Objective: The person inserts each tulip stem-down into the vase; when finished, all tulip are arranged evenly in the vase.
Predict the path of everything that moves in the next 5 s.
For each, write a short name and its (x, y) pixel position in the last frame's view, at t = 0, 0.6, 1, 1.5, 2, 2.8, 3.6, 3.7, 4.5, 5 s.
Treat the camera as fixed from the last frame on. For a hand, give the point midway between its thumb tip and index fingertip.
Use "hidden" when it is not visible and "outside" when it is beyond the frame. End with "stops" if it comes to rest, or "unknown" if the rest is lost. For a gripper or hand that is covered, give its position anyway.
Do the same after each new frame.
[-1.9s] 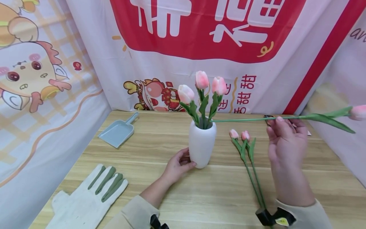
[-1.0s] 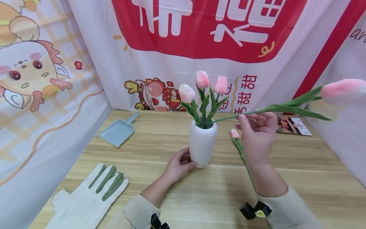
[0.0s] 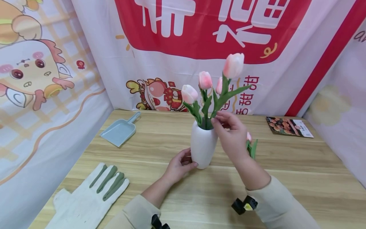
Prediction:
pink tulip with green stem: (223, 94) (208, 108) stops
pink tulip with green stem: (253, 153) (253, 153) (253, 153) (253, 153) (253, 153) (257, 166) (263, 164) (264, 161) (274, 150) (283, 147)
right hand: (212, 117) (208, 119) (226, 123) (248, 140) (253, 158) (251, 171) (259, 167) (260, 165) (262, 151) (267, 149)

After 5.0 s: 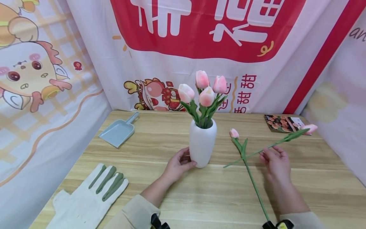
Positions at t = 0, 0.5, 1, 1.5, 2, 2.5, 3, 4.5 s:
pink tulip with green stem: (277, 143) (283, 141) (291, 131) (296, 117) (294, 105) (276, 95) (248, 91) (221, 103)
right hand: (265, 146) (271, 140) (279, 129) (277, 116) (268, 108) (245, 107) (222, 112) (209, 119)

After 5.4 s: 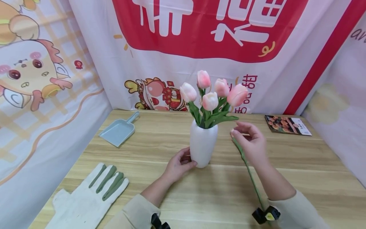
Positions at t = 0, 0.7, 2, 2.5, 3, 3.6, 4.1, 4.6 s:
pink tulip with green stem: (246, 163) (246, 163) (248, 163) (251, 159) (257, 150) (264, 142) (277, 143) (290, 132)
right hand: (232, 128) (246, 153) (246, 169) (250, 163) (253, 154) (255, 146) (262, 143) (273, 129)

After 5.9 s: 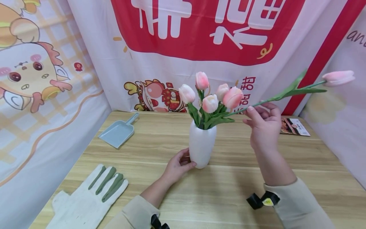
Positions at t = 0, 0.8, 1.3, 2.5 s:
pink tulip with green stem: (280, 97) (247, 85) (239, 86) (230, 85)
right hand: (251, 104) (224, 110) (217, 113) (216, 110)

